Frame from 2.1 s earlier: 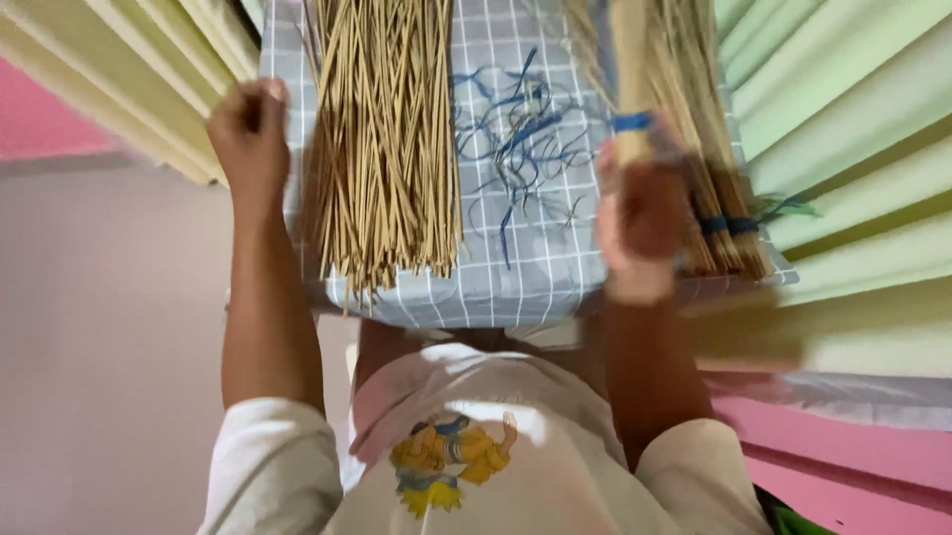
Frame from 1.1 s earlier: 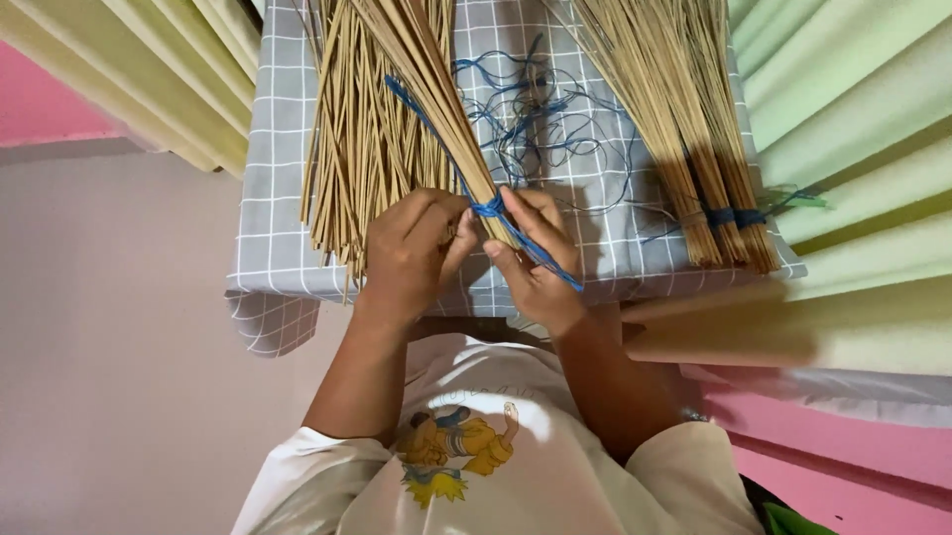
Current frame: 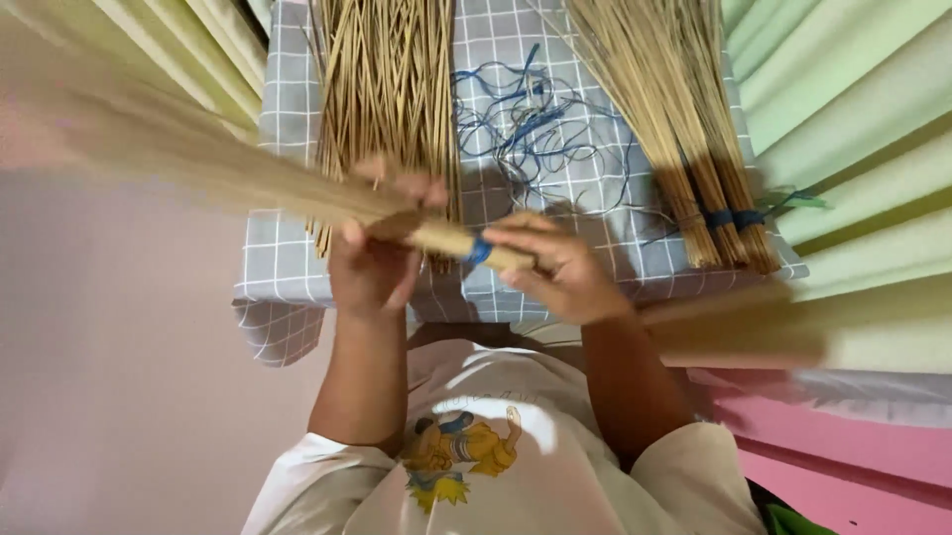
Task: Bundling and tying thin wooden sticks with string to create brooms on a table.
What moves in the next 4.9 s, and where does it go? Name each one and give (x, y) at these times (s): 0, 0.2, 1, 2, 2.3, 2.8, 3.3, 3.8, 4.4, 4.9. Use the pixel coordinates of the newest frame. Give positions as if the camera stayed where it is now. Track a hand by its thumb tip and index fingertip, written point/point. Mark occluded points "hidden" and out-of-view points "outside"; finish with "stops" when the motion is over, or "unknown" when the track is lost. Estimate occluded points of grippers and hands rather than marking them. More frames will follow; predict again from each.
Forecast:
bundle of thin wooden sticks: (268, 181) (258, 201) (188, 238) (185, 256) (197, 231) (240, 148) (517, 98) (538, 103) (577, 95) (547, 102)
blue tying string: (479, 250) (477, 270) (357, 228) (614, 128) (562, 91) (574, 104) hidden hidden hidden hidden
left hand: (353, 219)/(376, 168) (346, 202)/(366, 250) (207, 207)/(237, 246) (205, 226)/(230, 266) (253, 210)/(269, 253) (351, 165)/(347, 218) (521, 206)/(510, 170) (511, 219)/(503, 185) (388, 191)/(391, 190) (380, 186)/(374, 186)
right hand: (513, 274)/(496, 226) (496, 297)/(481, 254) (811, 173)/(822, 188) (594, 141)/(597, 144) (542, 92)/(563, 48) (534, 187)/(539, 131) (505, 194)/(498, 207) (507, 190)/(506, 203) (533, 169)/(529, 172) (514, 180)/(510, 180)

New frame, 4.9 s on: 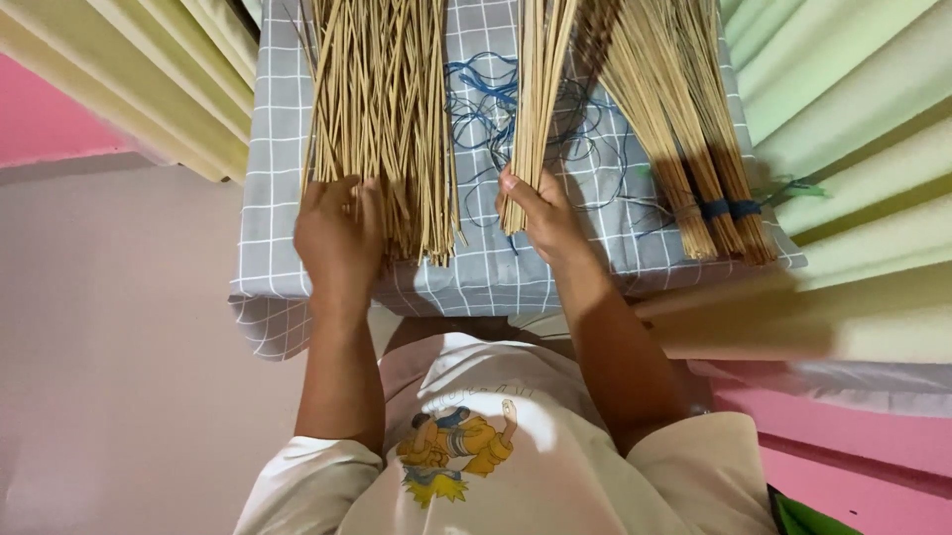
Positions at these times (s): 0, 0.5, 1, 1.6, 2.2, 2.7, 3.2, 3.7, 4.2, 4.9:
left hand: (370, 185)/(364, 185) (488, 226)/(490, 218) (444, 215)/(452, 214) (371, 197)/(371, 196) (494, 224)/(493, 236) (383, 195)/(400, 208) (406, 195)/(407, 199) (429, 206)/(440, 215) (401, 198)/(401, 207) (416, 209)/(423, 211)
right hand: (505, 175)/(502, 176) (493, 188)/(494, 180) (502, 176)/(503, 179) (513, 170)/(510, 161) (488, 190)/(493, 183) (500, 184)/(504, 172) (495, 191)/(501, 174) (494, 190)/(497, 174) (491, 193)/(495, 176) (496, 184)/(496, 172)

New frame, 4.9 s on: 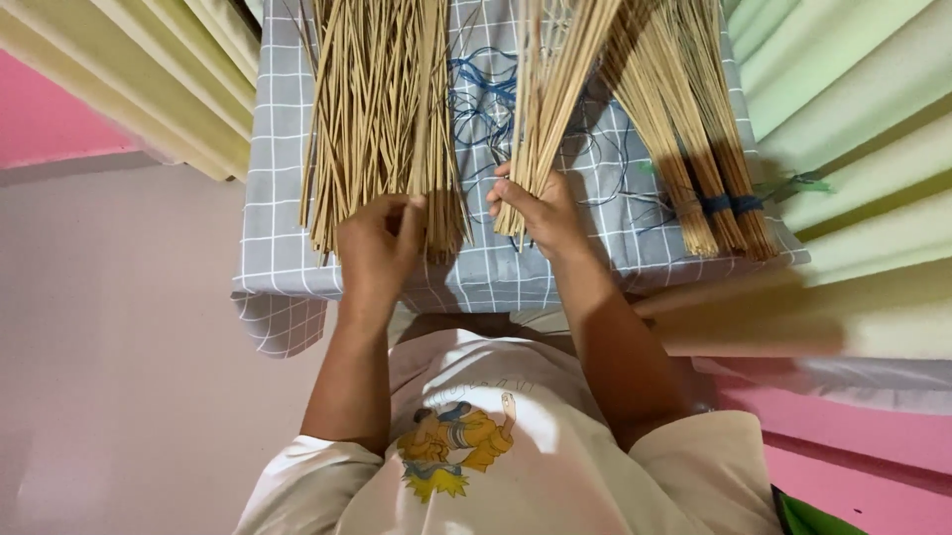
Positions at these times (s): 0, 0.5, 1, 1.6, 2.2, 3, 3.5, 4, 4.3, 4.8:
bundle of thin wooden sticks: (547, 101) (542, 103) (515, 105) (545, 107) (529, 108) (550, 104) (504, 109) (528, 106) (511, 112) (518, 115)
left hand: (416, 206)/(422, 208) (386, 195)/(384, 202) (486, 227)/(488, 221) (397, 202)/(401, 210) (472, 227)/(475, 221) (409, 207)/(404, 213) (473, 232)/(477, 230) (431, 212)/(435, 212) (497, 246)/(494, 233) (475, 241)/(480, 240)
right hand: (496, 182)/(496, 170) (500, 177)/(497, 171) (485, 194)/(479, 188) (504, 177)/(499, 169) (488, 197)/(486, 178) (497, 181)/(494, 172) (483, 196)/(477, 191) (497, 177)/(489, 173) (485, 199)/(477, 188) (487, 195)/(478, 194)

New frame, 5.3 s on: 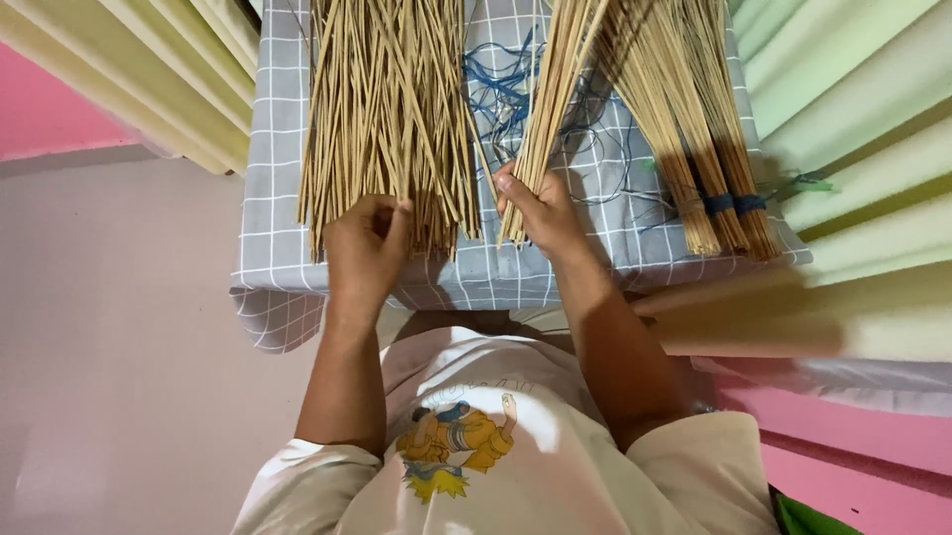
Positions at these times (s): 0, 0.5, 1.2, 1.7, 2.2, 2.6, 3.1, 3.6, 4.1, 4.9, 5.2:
bundle of thin wooden sticks: (546, 107) (535, 107) (512, 110) (521, 109) (530, 106) (537, 105) (519, 105) (533, 103) (549, 104) (480, 101) (521, 98)
left hand: (406, 211)/(410, 214) (420, 208)/(419, 206) (478, 238)/(486, 231) (475, 226)/(477, 223) (417, 214)/(423, 212) (372, 201)/(374, 199) (480, 236)/(483, 225) (435, 217)/(442, 211) (373, 195)/(380, 198) (478, 231)/(484, 219) (459, 224)/(464, 219)
right hand: (502, 176)/(496, 175) (490, 183)/(487, 181) (481, 202)/(467, 193) (490, 187)/(477, 179) (496, 182)/(486, 177) (499, 180)/(489, 174) (488, 198)/(477, 183) (494, 188)/(482, 171) (501, 177)/(491, 166) (488, 190)/(479, 182) (506, 175)/(490, 157)

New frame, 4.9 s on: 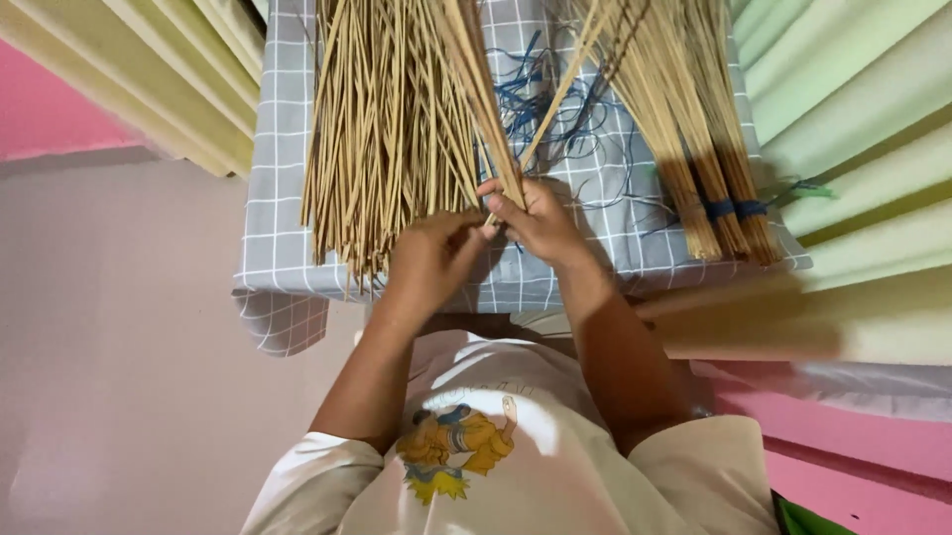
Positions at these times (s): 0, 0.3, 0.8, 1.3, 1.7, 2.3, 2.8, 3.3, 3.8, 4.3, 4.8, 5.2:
bundle of thin wooden sticks: (485, 104) (525, 101) (547, 93) (561, 104) (542, 107) (561, 99) (561, 98) (540, 108) (531, 105) (575, 95) stops
left hand: (482, 233)/(488, 221) (463, 226)/(468, 220) (351, 190)/(352, 200) (502, 226)/(504, 211) (519, 214)/(525, 209) (398, 182)/(417, 191) (359, 181)/(356, 188) (506, 227)/(508, 213) (474, 216)/(487, 218) (326, 183)/(336, 176) (320, 201)/(316, 190) (337, 207)/(335, 203)
right hand: (492, 192)/(482, 184) (510, 177)/(494, 160) (525, 166)/(513, 159) (534, 162)/(522, 168) (515, 172)/(501, 185) (535, 159)/(519, 172) (534, 161)/(517, 172) (515, 173)/(491, 179) (515, 175)/(500, 192) (542, 159)/(525, 174) stops

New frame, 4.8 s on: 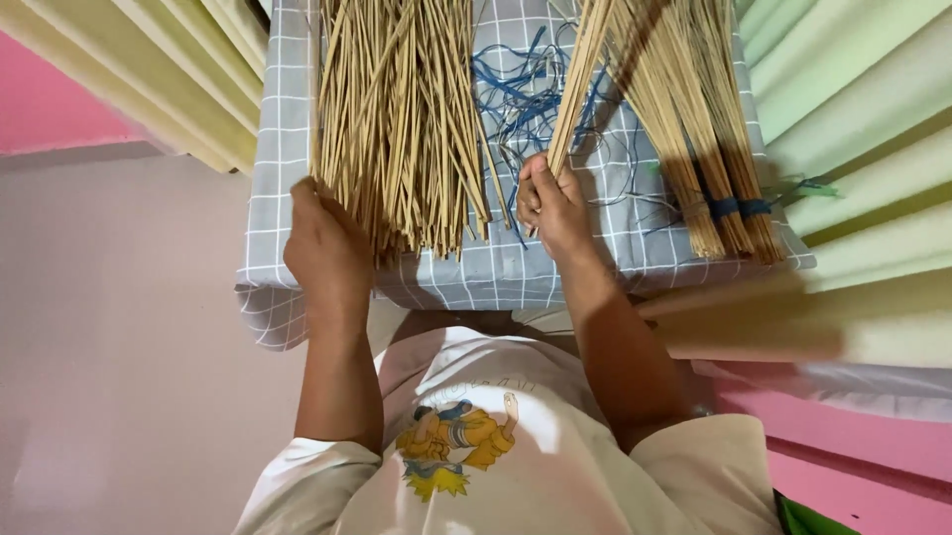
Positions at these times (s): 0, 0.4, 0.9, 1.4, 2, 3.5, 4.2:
bundle of thin wooden sticks: (573, 95) (572, 95) (573, 94) (532, 108) (561, 95) (583, 94) (553, 122)
left hand: (323, 198)/(319, 187) (339, 205)/(337, 201) (358, 199)/(357, 209) (512, 224)/(518, 215) (476, 214)/(483, 206) (358, 187)/(359, 178) (487, 217)/(499, 226)
right hand: (543, 158)/(527, 174) (540, 158)/(525, 175) (541, 159)/(523, 177) (512, 180)/(476, 177) (527, 168)/(500, 181) (539, 158)/(510, 170) (516, 178)/(480, 177)

